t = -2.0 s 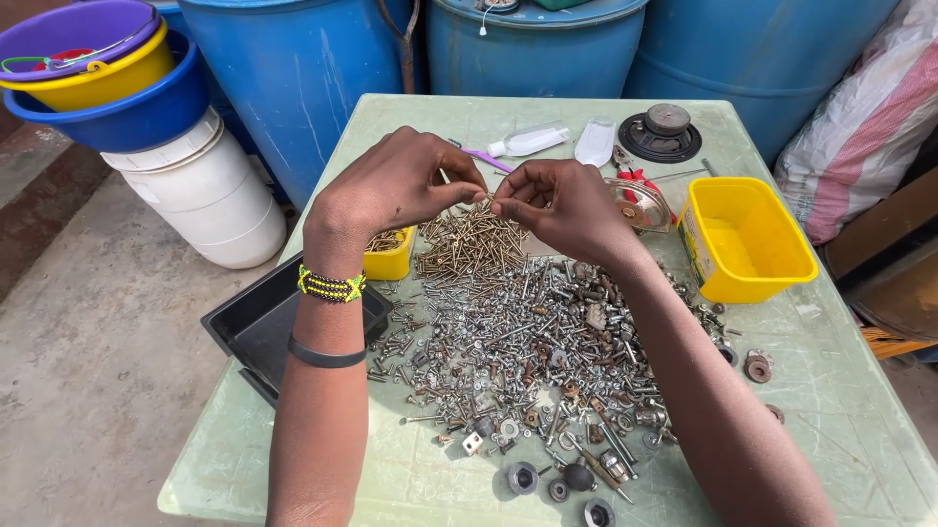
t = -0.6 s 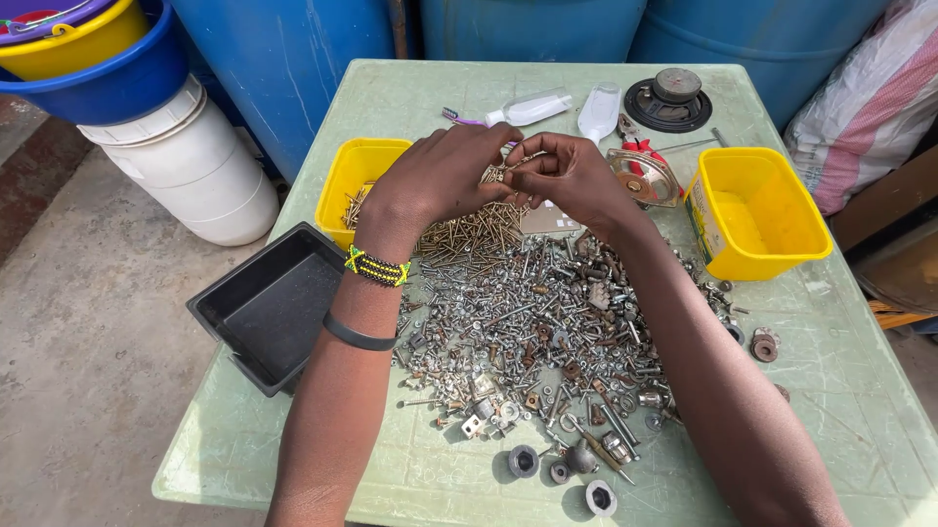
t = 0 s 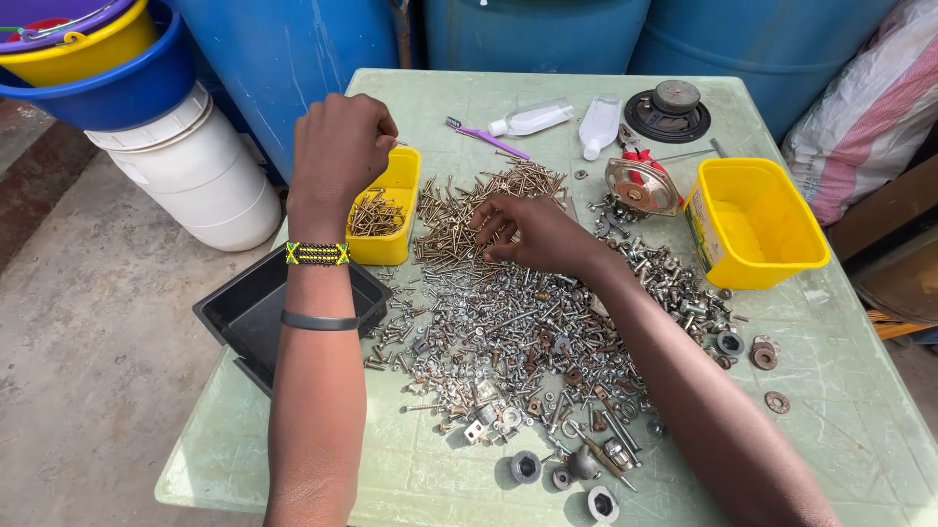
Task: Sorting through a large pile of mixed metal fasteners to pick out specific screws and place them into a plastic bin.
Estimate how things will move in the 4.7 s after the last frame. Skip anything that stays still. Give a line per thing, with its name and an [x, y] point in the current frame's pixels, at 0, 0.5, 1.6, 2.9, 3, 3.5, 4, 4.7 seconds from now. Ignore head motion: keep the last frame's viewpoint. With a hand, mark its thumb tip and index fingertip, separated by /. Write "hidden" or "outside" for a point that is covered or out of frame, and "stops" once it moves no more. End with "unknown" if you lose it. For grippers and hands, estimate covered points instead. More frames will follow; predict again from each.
brass screw: hidden hidden hidden [516, 198] [519, 188] [509, 181] [372, 125] hidden
left hand: [384, 139]/[389, 140] [432, 169]/[449, 171] [466, 216]/[477, 206] [502, 210]/[512, 205] [506, 200]/[513, 189] [503, 184]/[507, 173] [362, 123]/[349, 119] [461, 190]/[469, 194]
right hand: [487, 263]/[474, 230] [488, 272]/[478, 263] [476, 250]/[475, 243] [523, 207]/[517, 202] [526, 198]/[520, 191] [513, 193]/[509, 152] [530, 190]/[527, 180] [501, 235]/[503, 239]

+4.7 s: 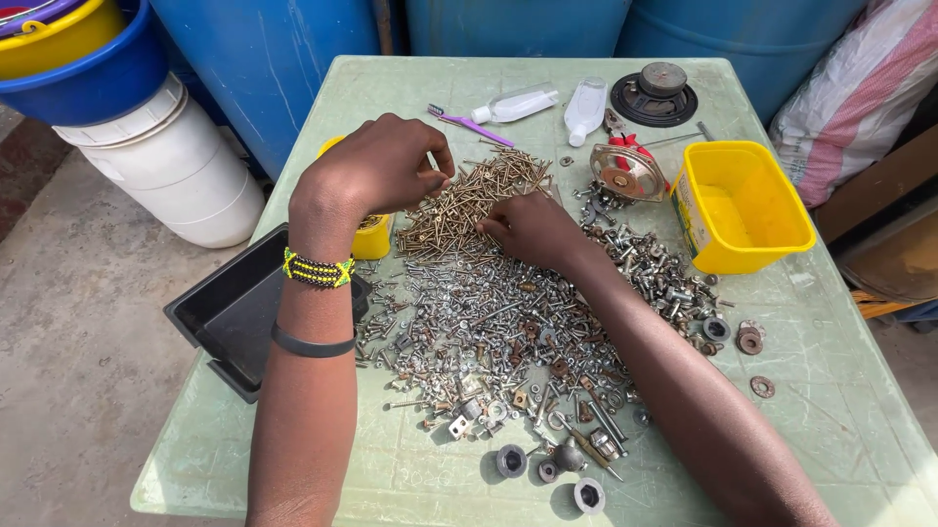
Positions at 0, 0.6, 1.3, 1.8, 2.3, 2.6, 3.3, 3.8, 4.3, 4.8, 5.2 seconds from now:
brass screw: hidden [462, 180] [391, 129] hidden hidden hidden hidden hidden hidden hidden hidden
brass screw: hidden hidden hidden hidden hidden hidden [434, 183] [466, 183] hidden hidden hidden
left hand: [436, 178]/[446, 182] [462, 191]/[470, 190] [380, 144]/[376, 141] [470, 172]/[473, 164] [360, 146]/[354, 162] [376, 171]/[346, 158] [448, 198]/[442, 189] [463, 200]/[473, 193] [362, 150]/[361, 148] [427, 165]/[446, 176] [461, 199]/[476, 202]
right hand: [483, 225]/[486, 228] [513, 195]/[511, 194] [518, 151]/[514, 150] [503, 162]/[498, 147] [509, 216]/[497, 205] [500, 223]/[495, 224] [490, 246]/[494, 239] [498, 221]/[495, 218] [486, 226]/[481, 224] [497, 243]/[494, 240] [509, 230]/[500, 224]

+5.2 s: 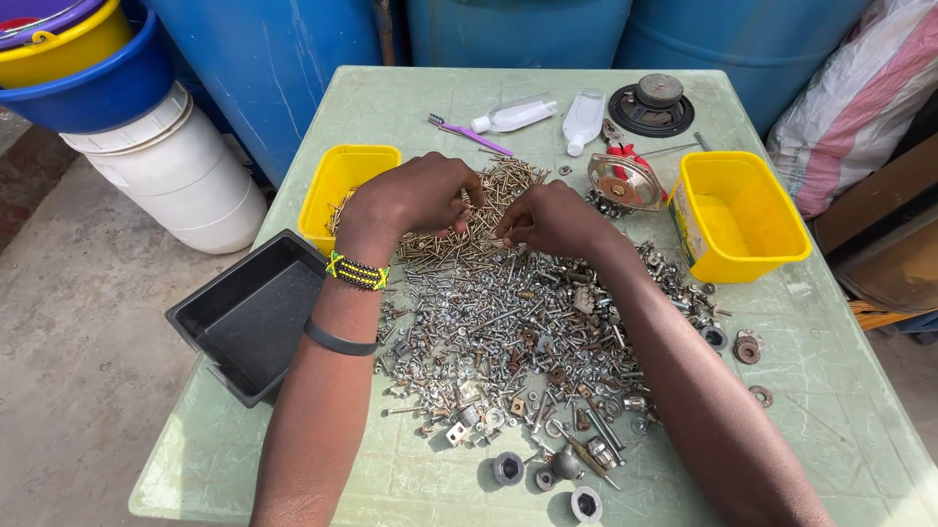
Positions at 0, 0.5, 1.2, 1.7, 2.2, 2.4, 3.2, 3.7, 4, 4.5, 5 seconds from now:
brass screw: hidden hidden hidden hidden hidden [445, 201] [428, 174] [401, 147] hidden hidden hidden
left hand: [460, 208]/[475, 211] [443, 164]/[446, 187] [441, 197]/[452, 180] [428, 158]/[439, 169] [431, 206]/[441, 204] [444, 214]/[454, 210] [416, 169]/[418, 175] [408, 158]/[418, 154] [474, 179]/[482, 177] [355, 153]/[358, 142] [454, 205]/[461, 194]
right hand: [507, 239]/[498, 233] [508, 206]/[501, 182] [498, 255]/[506, 250] [484, 219]/[484, 207] [484, 269]/[480, 264] [488, 269]/[477, 260] [464, 238]/[453, 210] [481, 262]/[480, 258] [477, 191]/[477, 175] [491, 239]/[492, 235] [490, 218]/[486, 213]

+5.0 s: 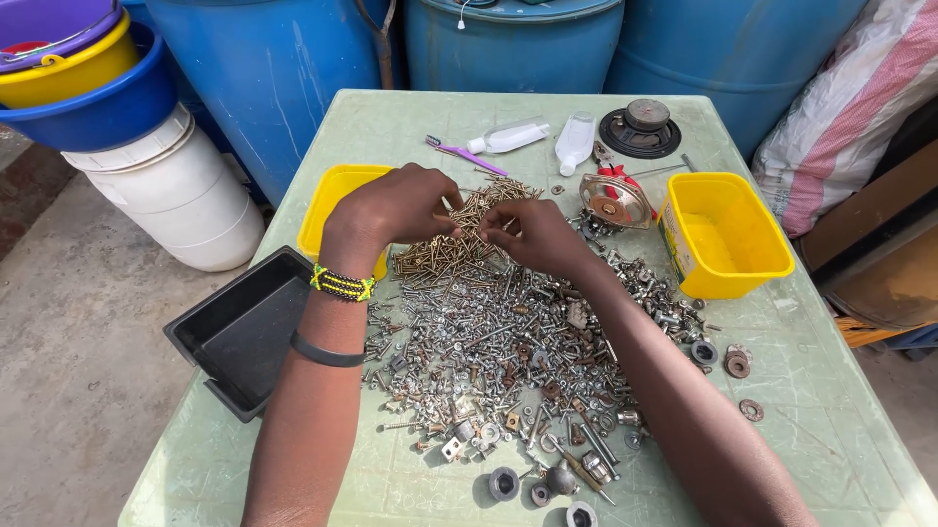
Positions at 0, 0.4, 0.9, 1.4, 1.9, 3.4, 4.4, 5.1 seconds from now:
left hand: [450, 223]/[457, 213] [443, 177]/[439, 194] [370, 183]/[374, 185] [462, 237]/[469, 236] [470, 233]/[477, 223] [362, 167]/[360, 152] [426, 183]/[429, 194] [439, 222]/[442, 208]
right hand: [485, 236]/[481, 231] [483, 194]/[487, 179] [492, 265]/[488, 262] [488, 265]/[485, 261] [482, 225]/[480, 229] [471, 295]/[471, 290] [473, 243]/[481, 237] [493, 278]/[487, 286]

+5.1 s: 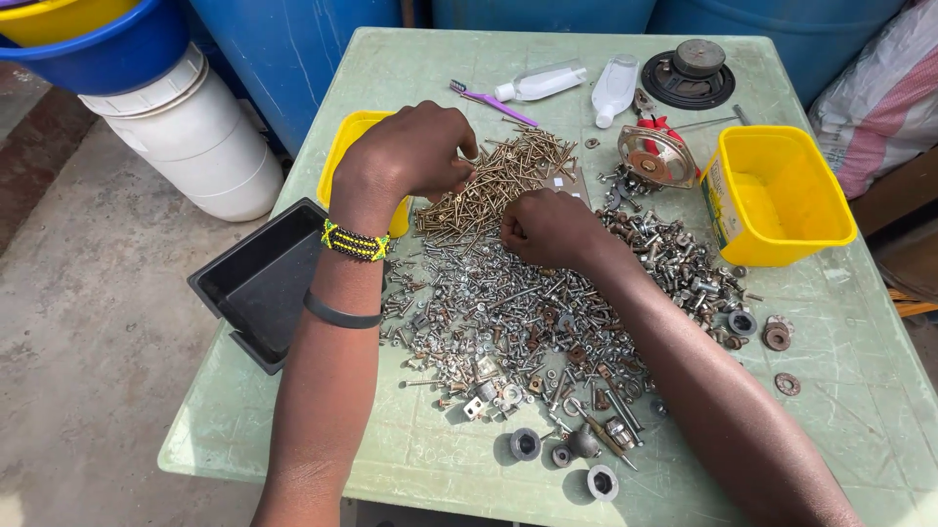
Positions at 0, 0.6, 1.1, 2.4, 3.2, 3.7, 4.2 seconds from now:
left hand: [466, 175]/[469, 159] [425, 125]/[425, 119] [453, 155]/[461, 128] [390, 100]/[383, 90] [473, 176]/[490, 173] [374, 117]/[374, 89] [428, 152]/[443, 135]
right hand: [520, 237]/[514, 245] [478, 223]/[479, 222] [493, 250]/[487, 259] [477, 225]/[470, 223] [484, 172]/[494, 129] [461, 238]/[454, 227] [473, 242]/[478, 244]

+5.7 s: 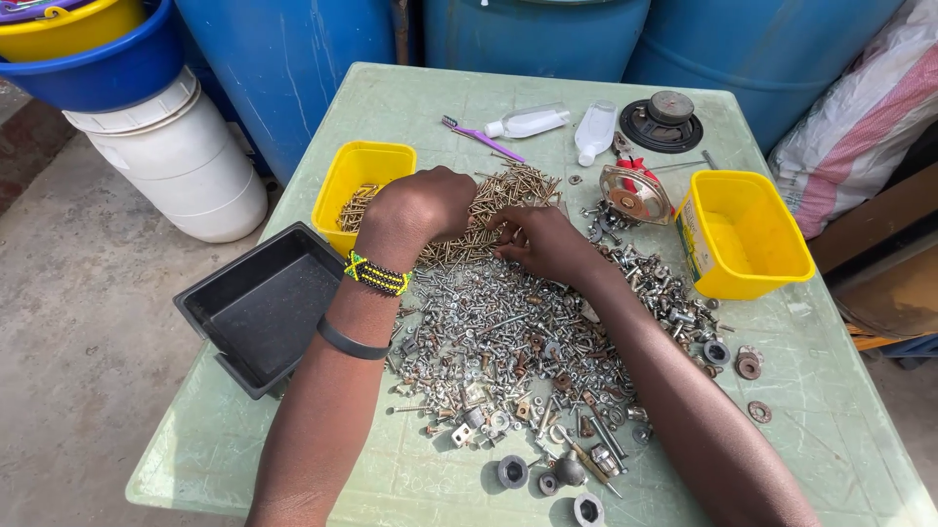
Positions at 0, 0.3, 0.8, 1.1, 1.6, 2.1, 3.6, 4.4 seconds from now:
brass screw: hidden hidden hidden [523, 165] [504, 160] [507, 155] hidden hidden
left hand: [458, 208]/[458, 211] [455, 212]/[463, 216] [500, 176]/[494, 185] [462, 177]/[460, 187] [448, 145]/[455, 136] [461, 151]/[457, 152] [487, 151]/[480, 157] [446, 208]/[440, 187]
right hand: [499, 255]/[491, 233] [500, 242]/[497, 235] [519, 174]/[513, 172] [530, 172]/[525, 166] [512, 178]/[507, 171] [521, 161]/[526, 150] [508, 184]/[510, 162] [514, 236]/[520, 232]

